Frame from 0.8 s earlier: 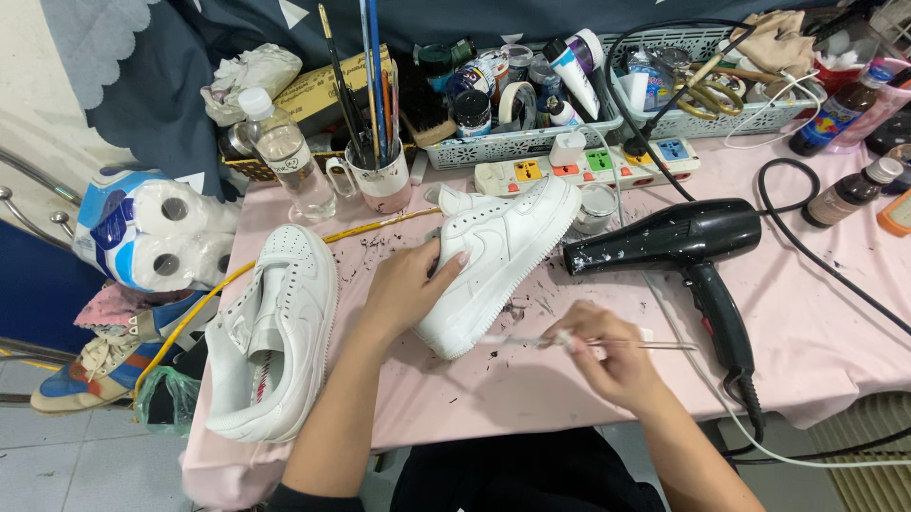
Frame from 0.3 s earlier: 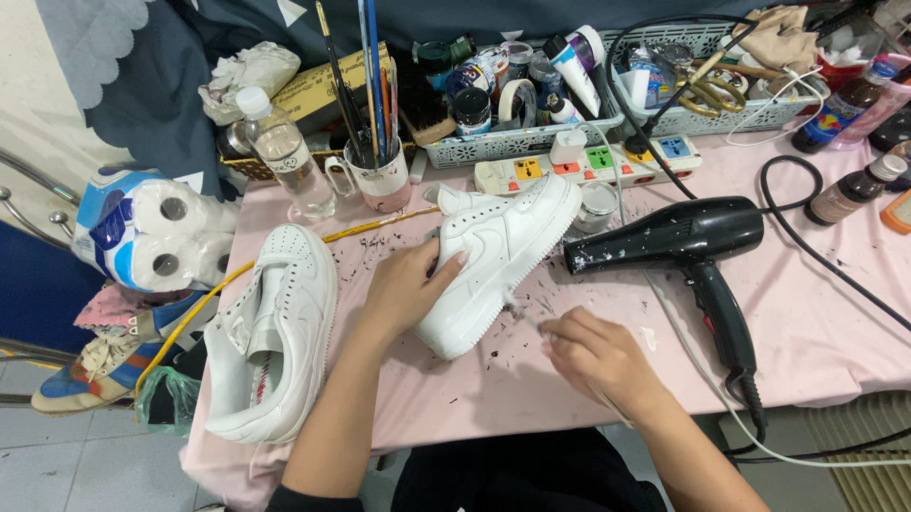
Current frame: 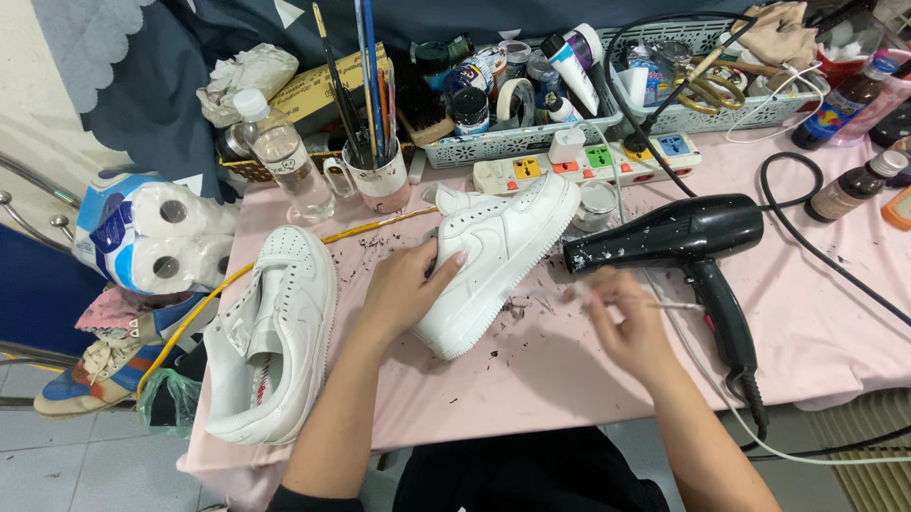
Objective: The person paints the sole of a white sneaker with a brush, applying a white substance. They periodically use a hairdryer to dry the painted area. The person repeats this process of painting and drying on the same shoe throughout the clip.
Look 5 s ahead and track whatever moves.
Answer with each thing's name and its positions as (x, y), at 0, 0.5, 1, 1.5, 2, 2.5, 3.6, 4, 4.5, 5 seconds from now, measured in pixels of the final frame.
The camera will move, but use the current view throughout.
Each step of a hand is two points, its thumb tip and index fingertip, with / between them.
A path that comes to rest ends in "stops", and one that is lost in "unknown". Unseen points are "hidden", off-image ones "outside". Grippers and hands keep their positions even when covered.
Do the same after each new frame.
thin paintbrush with clear handle: (605, 299) (583, 358) (571, 351) (591, 301) (584, 303) (584, 339) (541, 377) (544, 360) (526, 364) (569, 348)
right hand: (582, 296)/(590, 299) (556, 351)/(566, 348) (547, 327)/(564, 335) (577, 293)/(590, 295) (558, 298)/(562, 300) (553, 324)/(567, 325) (493, 366)/(506, 366) (507, 352)/(522, 349) (487, 358)/(507, 357) (530, 338)/(547, 343)

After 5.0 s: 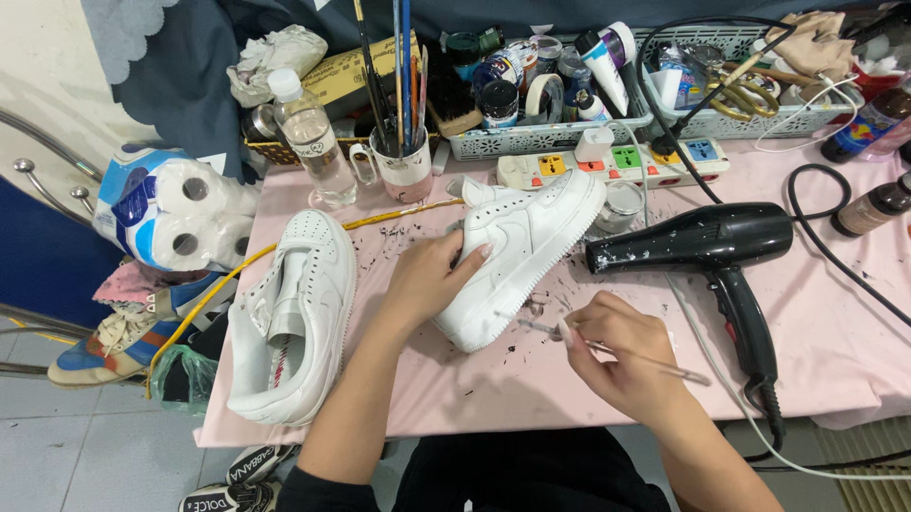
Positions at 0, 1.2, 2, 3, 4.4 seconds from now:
thin paintbrush with clear handle: (601, 347) (624, 317) (606, 305) (686, 186) (626, 297)
right hand: (559, 335)/(578, 340) (603, 314)/(610, 316) (589, 299)/(598, 300) (657, 183)/(668, 186) (600, 295)/(611, 298)

